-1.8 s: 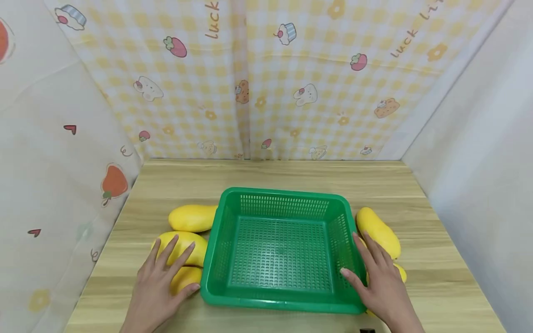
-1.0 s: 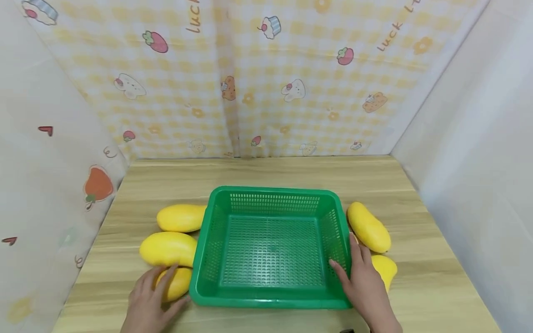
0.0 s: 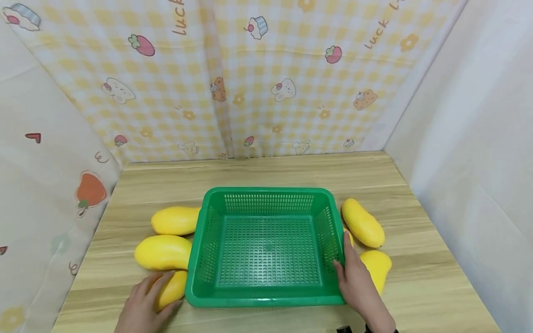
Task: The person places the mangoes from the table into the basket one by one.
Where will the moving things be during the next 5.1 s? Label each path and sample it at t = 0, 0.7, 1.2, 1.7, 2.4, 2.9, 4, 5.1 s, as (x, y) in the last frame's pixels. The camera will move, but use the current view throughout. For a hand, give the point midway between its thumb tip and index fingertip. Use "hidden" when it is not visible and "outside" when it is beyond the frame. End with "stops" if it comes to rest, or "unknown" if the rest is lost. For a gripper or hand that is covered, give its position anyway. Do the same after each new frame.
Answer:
small orange-yellow mango: (169, 290) (144, 272) (168, 245) (200, 226) (228, 215) (243, 210) (249, 212) (246, 222)
left hand: (172, 292) (143, 271) (168, 245) (203, 228) (231, 218) (246, 213) (255, 215) (251, 224)

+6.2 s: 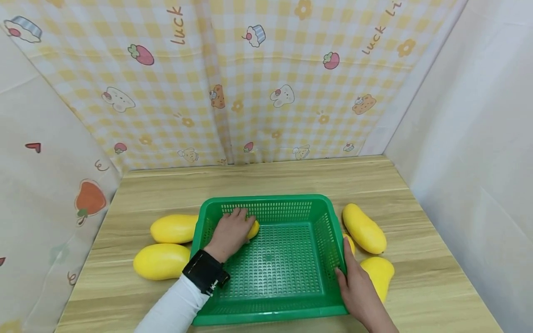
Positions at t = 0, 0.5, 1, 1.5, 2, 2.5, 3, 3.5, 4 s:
left hand: (248, 231) (247, 229) (247, 231) (247, 233) (246, 230) (208, 218) (160, 242) (147, 251) (146, 247)

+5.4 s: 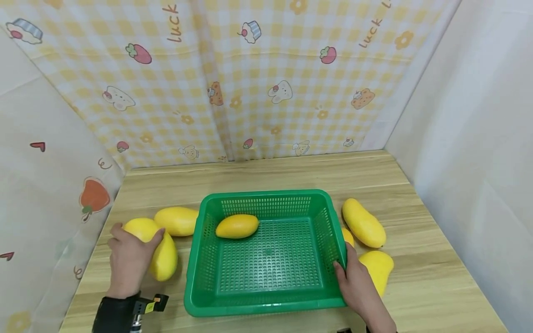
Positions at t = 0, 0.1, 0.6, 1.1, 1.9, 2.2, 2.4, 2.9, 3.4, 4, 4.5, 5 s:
large yellow mango: (154, 246) (154, 245) (156, 233) (175, 221) (224, 206) (241, 202) (258, 203) (277, 207) (291, 211) (292, 216) (291, 220) (290, 222)
left hand: (135, 230) (136, 229) (150, 219) (173, 212) (221, 204) (239, 201) (256, 202) (277, 206) (292, 210) (300, 216) (302, 219) (302, 221)

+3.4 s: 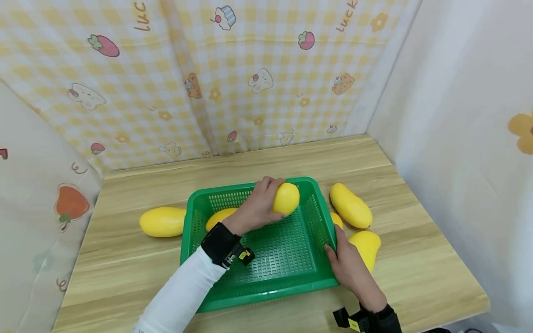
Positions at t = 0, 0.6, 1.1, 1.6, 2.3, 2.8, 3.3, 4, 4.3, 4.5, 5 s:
large yellow mango: (281, 201) (282, 205) (281, 210) (281, 213) (278, 211) stops
left hand: (281, 200) (290, 205) (292, 208) (292, 211) (289, 208) (288, 208) (283, 203) (219, 179) (192, 178) (167, 182) (139, 198)

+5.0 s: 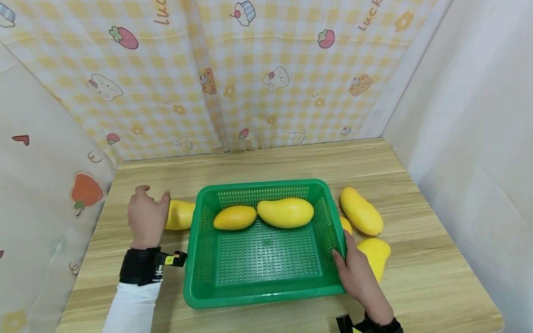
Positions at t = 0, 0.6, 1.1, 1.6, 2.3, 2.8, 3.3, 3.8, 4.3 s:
large yellow mango: (175, 215) (174, 215) (174, 213) (173, 213) (155, 199) (158, 189) (176, 188) (211, 190) (233, 199)
left hand: (151, 191) (147, 209) (162, 216) (160, 213) (137, 189) (151, 178) (174, 183) (209, 186) (231, 197)

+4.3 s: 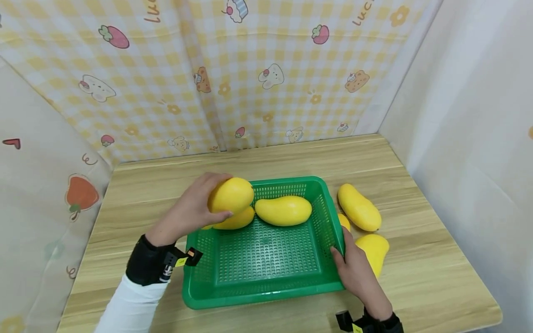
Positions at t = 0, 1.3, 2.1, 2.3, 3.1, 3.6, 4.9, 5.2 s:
large yellow mango: (229, 199) (248, 226) (246, 235) (246, 237) (245, 240) (244, 239) stops
left hand: (228, 197) (248, 224) (252, 235) (253, 236) (254, 236) (253, 237) (221, 225) (199, 225)
right hand: (332, 238) (333, 238) (333, 238) (334, 237) (334, 237) (334, 237) (335, 232) (344, 227)

